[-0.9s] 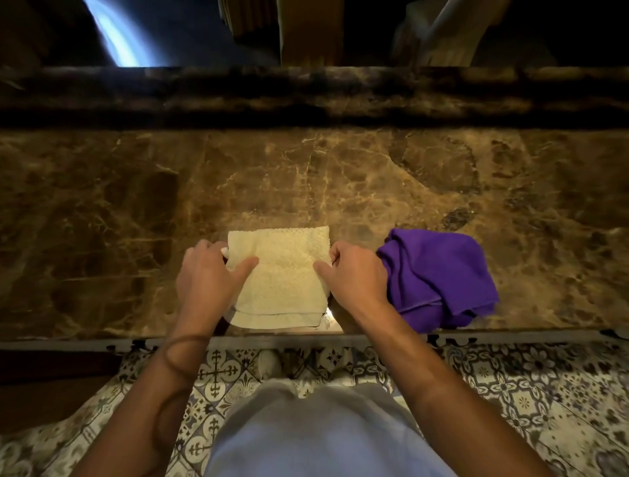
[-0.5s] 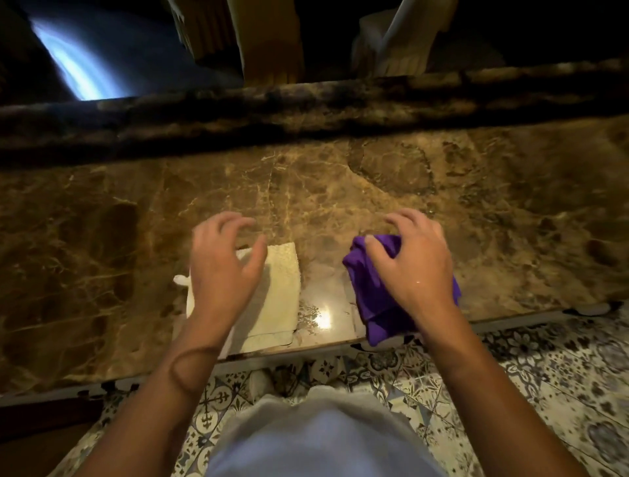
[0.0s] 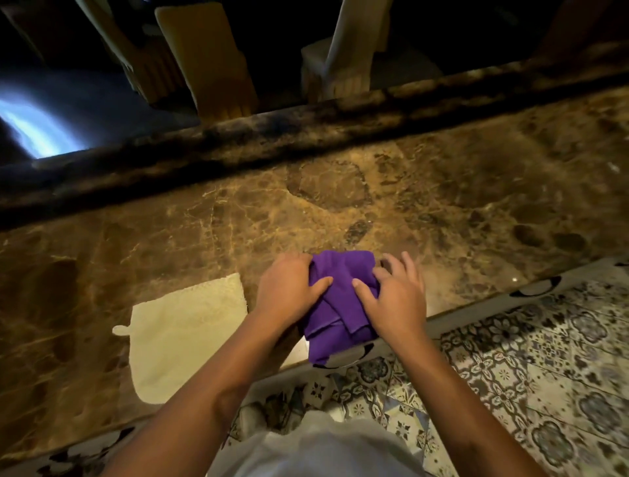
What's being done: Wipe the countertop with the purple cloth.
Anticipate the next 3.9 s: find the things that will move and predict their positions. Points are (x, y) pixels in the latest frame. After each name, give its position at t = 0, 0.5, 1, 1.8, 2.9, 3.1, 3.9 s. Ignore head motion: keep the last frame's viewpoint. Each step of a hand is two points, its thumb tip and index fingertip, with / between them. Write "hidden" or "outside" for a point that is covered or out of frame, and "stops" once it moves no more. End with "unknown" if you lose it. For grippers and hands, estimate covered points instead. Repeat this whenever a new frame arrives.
purple cloth: (341, 303) (255, 308) outside outside outside outside outside
left hand: (331, 273)/(311, 267) (240, 258)/(255, 247) outside outside outside outside outside
right hand: (355, 281)/(370, 274) (289, 287)/(288, 261) outside/(13, 372) outside outside outside outside/(18, 293)

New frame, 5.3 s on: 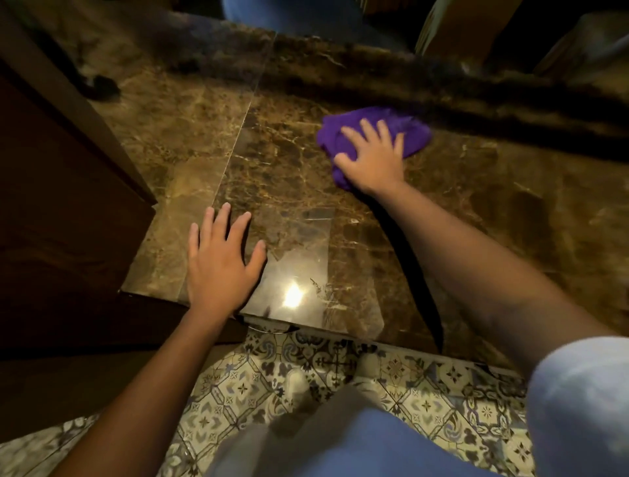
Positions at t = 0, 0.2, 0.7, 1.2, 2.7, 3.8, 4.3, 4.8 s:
purple cloth: (369, 140) (329, 222) (433, 188) (340, 264) (586, 462) outside outside outside
left hand: (260, 240)/(243, 214) (257, 241)/(242, 214) (255, 241)/(239, 215) (259, 241)/(242, 218) (611, 446)/(578, 406) outside outside outside
right hand: (336, 158)/(345, 133) (307, 259)/(303, 221) (399, 200)/(414, 174) (304, 297)/(314, 260) (613, 412)/(594, 415) outside outside outside

